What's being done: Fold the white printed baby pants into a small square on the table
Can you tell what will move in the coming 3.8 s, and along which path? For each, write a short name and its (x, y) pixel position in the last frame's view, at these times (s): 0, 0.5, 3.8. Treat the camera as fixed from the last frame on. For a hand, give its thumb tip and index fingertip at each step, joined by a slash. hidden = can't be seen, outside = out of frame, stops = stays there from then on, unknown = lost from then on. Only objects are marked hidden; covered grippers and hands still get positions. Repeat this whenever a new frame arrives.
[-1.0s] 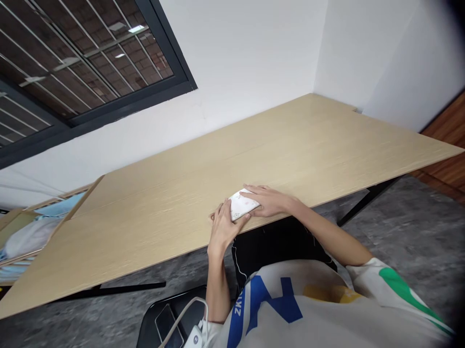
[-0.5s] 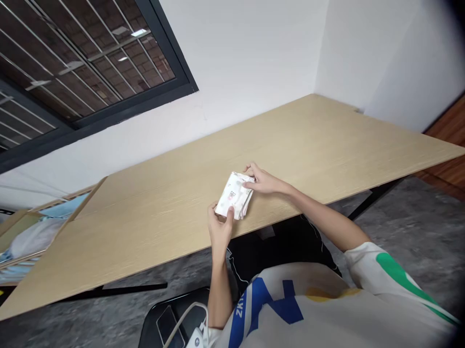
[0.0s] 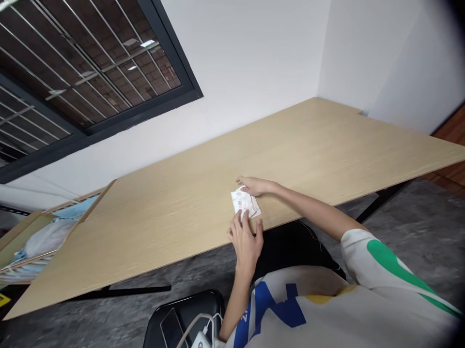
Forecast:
white printed baby pants: (246, 203) (244, 202) (363, 228)
left hand: (256, 221)/(247, 211) (265, 225)/(256, 220) (290, 207)/(291, 198)
right hand: (242, 189)/(235, 183) (239, 224)/(229, 218) unknown

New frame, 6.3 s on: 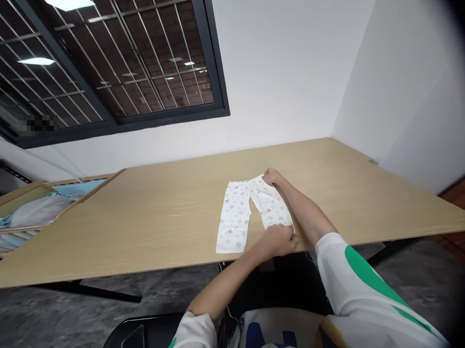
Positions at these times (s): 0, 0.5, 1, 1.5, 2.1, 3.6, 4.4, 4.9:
white printed baby pants: (251, 210) (242, 216) (235, 218) (234, 217) (234, 217) (240, 220) stops
left hand: (297, 238)/(292, 244) (255, 238)/(252, 254) (217, 249)/(218, 257) (245, 258)/(237, 242) (244, 262)/(241, 248) (234, 266)/(246, 256) (249, 250)/(246, 237) (254, 248)/(247, 232)
right hand: (263, 179)/(264, 177) (248, 172)/(249, 166) (229, 181)/(229, 175) (208, 220)/(204, 208) (226, 220)/(219, 211) (250, 265)/(243, 259) (240, 198)/(238, 199) (238, 198)/(234, 195)

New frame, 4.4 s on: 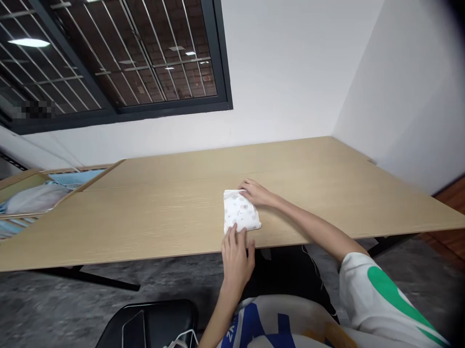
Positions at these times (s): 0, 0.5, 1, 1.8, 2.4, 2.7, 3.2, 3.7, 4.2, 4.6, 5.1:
white printed baby pants: (240, 211) (240, 210) (240, 210) (240, 210) (249, 223) (250, 221) (247, 217) (250, 219) stops
left hand: (248, 241)/(246, 229) (253, 240)/(246, 225) (258, 243)/(244, 233) (245, 237)/(242, 225) (242, 245)/(241, 238) (237, 232)/(236, 235) (236, 224)/(228, 214) (245, 226)/(238, 211) (245, 226)/(237, 212) (257, 232)/(238, 211) (260, 236)/(238, 210)
right hand: (241, 191)/(238, 192) (238, 192)/(234, 188) (229, 242)/(217, 232) (239, 198)/(233, 189) (263, 236)/(256, 235) (263, 222)/(262, 226) (258, 210)/(258, 199) (254, 224)/(253, 207) (253, 232)/(254, 206) (255, 234)/(253, 209) (259, 230)/(251, 213)

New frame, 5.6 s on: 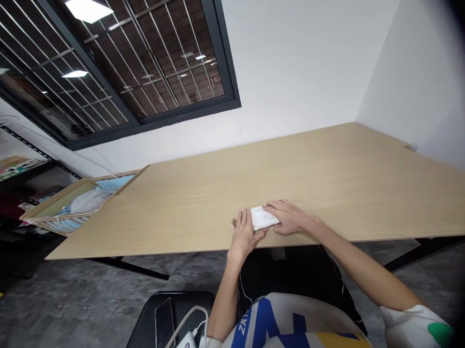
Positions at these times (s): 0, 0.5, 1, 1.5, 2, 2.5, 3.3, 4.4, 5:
white printed baby pants: (263, 217) (260, 206) (261, 207) (261, 206) (261, 206) (263, 207) outside (372, 264) (321, 234)
left hand: (265, 229)/(251, 209) (253, 218)/(250, 213) (271, 226)/(262, 212) (277, 228)/(267, 216) (261, 223)/(256, 213) (259, 215)/(256, 220) outside (330, 202)/(332, 197) (263, 182)/(268, 180)
right hand: (275, 226)/(262, 211) (266, 198)/(264, 185) (255, 195)/(252, 184) (255, 211)/(247, 202) (262, 196)/(259, 185) (265, 200)/(264, 196) outside outside (394, 205)/(383, 198)

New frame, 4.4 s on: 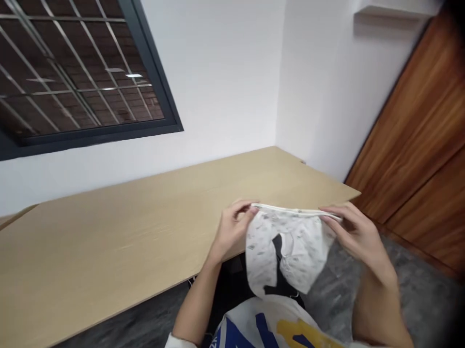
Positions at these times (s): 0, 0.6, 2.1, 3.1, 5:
white printed baby pants: (287, 246) (254, 234) (223, 227) (221, 221) (203, 231)
left hand: (257, 208)/(259, 204) (207, 201)/(211, 199) (196, 200)/(196, 200) (262, 235)/(256, 235) (183, 273)/(185, 283)
right hand: (328, 219)/(323, 212) (288, 202)/(285, 199) (234, 191)/(228, 191) (222, 195)/(220, 190) (184, 198)/(186, 194)

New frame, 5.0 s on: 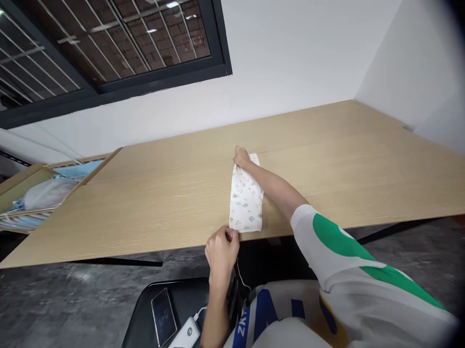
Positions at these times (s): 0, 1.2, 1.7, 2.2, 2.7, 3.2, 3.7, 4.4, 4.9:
white printed baby pants: (246, 195) (248, 195) (248, 195) (248, 195) (248, 191) (255, 207) (259, 211) (254, 195) (254, 195)
left hand: (230, 231)/(232, 240) (270, 243)/(259, 225) (267, 239)/(258, 226) (265, 240)/(258, 227) (252, 237)/(248, 225) (246, 251)/(256, 244) (237, 251)/(237, 243) (266, 229)/(259, 213) (274, 230)/(258, 220)
right hand: (228, 158)/(229, 153) (238, 217)/(225, 209) (238, 179)/(232, 171) (240, 164)/(236, 157) (247, 217)/(243, 213) (274, 247)/(266, 249) (280, 247)/(267, 245) (253, 173)/(252, 175) (243, 232)/(229, 220)

